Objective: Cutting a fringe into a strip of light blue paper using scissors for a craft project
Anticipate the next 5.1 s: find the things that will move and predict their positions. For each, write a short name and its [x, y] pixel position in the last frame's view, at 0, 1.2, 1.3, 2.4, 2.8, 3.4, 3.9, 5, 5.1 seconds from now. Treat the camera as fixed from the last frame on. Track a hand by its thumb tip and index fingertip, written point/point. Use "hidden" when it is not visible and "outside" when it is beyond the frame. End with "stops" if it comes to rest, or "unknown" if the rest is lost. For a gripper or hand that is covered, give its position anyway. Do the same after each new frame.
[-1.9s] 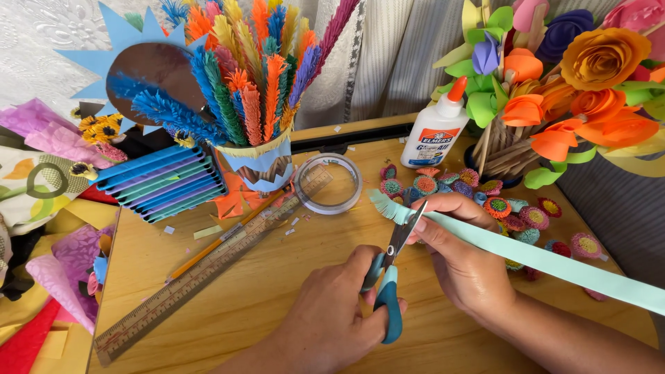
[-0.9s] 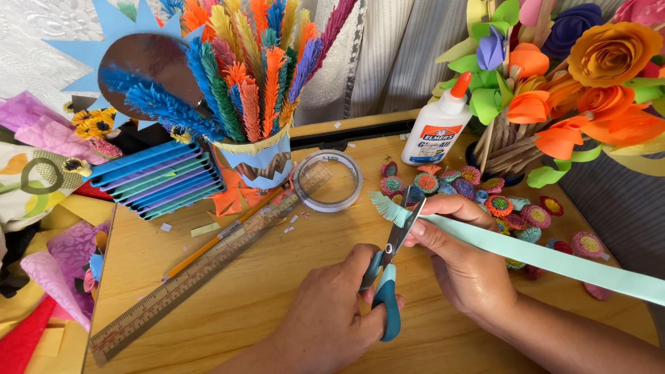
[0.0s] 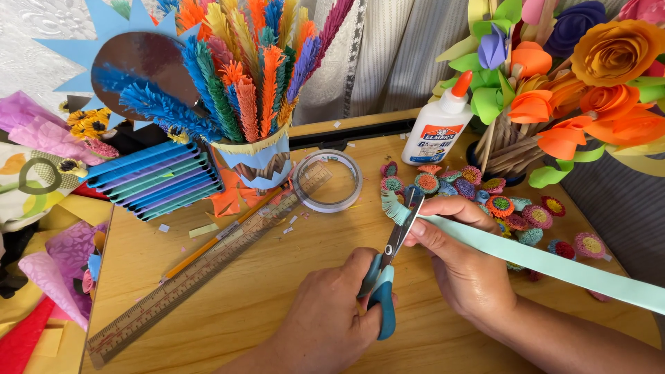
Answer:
left hand: [378, 303]/[378, 275] [376, 306]/[377, 282] [376, 306]/[380, 283] [382, 307]/[371, 293] [382, 304]/[379, 287] stops

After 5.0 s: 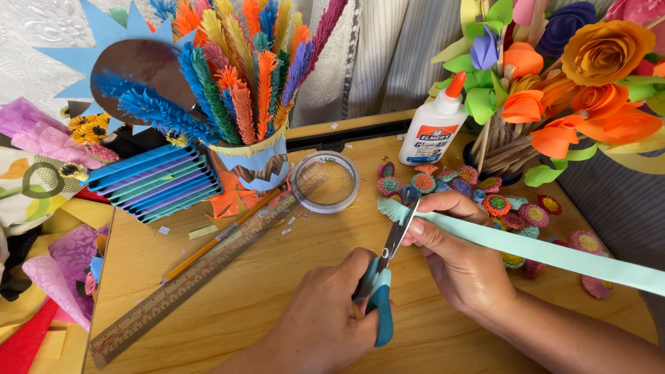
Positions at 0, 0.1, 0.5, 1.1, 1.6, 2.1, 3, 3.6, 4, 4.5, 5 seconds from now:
left hand: [376, 308]/[372, 289] [376, 307]/[374, 289] [372, 308]/[370, 289] [373, 309]/[369, 291] [376, 307]/[367, 291] [361, 306]/[363, 288] [367, 308]/[371, 284] [373, 309]/[366, 294] [366, 306]/[370, 282] stops

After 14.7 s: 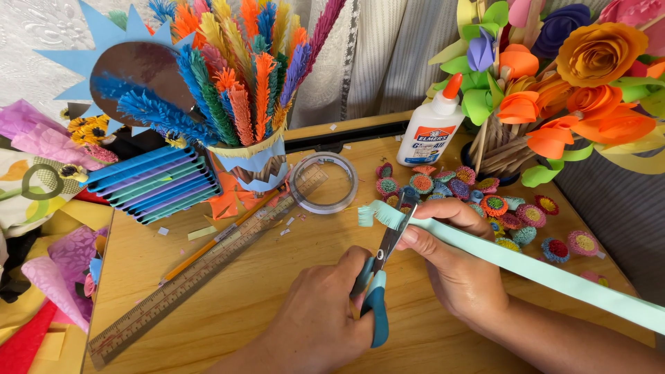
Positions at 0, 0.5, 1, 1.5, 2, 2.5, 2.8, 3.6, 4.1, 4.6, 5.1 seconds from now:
teal-handled scissors: [376, 269] [376, 267] [351, 284] [350, 290] stops
light blue paper strip: [509, 260] [509, 256] [505, 218] [492, 222] [479, 240] [473, 231] [467, 219] [453, 259] [450, 257] [444, 232] [449, 230]
left hand: [363, 305]/[363, 288] [360, 309]/[366, 283] [315, 313]/[316, 267] [327, 316]/[321, 294] [345, 258]/[343, 263] [351, 280]/[348, 277] [340, 273]/[344, 248] [365, 272]/[364, 272] [352, 261]/[358, 264] [315, 238]/[322, 226] [310, 226]/[318, 220]
right hand: [407, 235]/[417, 216] [408, 231]/[415, 213] [417, 209]/[420, 188] [404, 227]/[401, 212] [389, 249]/[385, 237] [404, 230]/[401, 217] [419, 218]/[415, 201] [382, 265]/[380, 253] [389, 253]/[387, 241] [407, 229]/[403, 219] [414, 227]/[414, 218]

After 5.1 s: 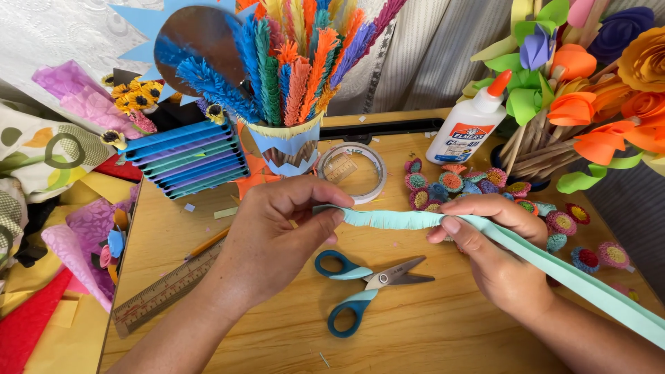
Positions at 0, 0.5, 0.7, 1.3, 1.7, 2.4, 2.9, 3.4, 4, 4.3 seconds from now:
light blue paper strip: [488, 229] [493, 235] [492, 235] [492, 231] [493, 233] [490, 262] [488, 253] [487, 271] [513, 232] [526, 229]
left hand: [344, 214]/[353, 208] [338, 212]/[348, 206] [338, 211]/[348, 206] [341, 211]/[349, 204] [332, 207]/[338, 186] [388, 256]/[389, 255] [382, 253]/[388, 254] [382, 254]/[389, 257] [348, 305]/[344, 294] [348, 303]/[348, 290]
right hand: [448, 224]/[448, 214] [446, 224]/[445, 219] [446, 225]/[444, 219] [446, 224]/[445, 215] [441, 224]/[434, 215] [405, 260]/[400, 248] [427, 248]/[410, 243] [404, 262]/[394, 250] [437, 213]/[441, 210] [450, 208]/[449, 195]

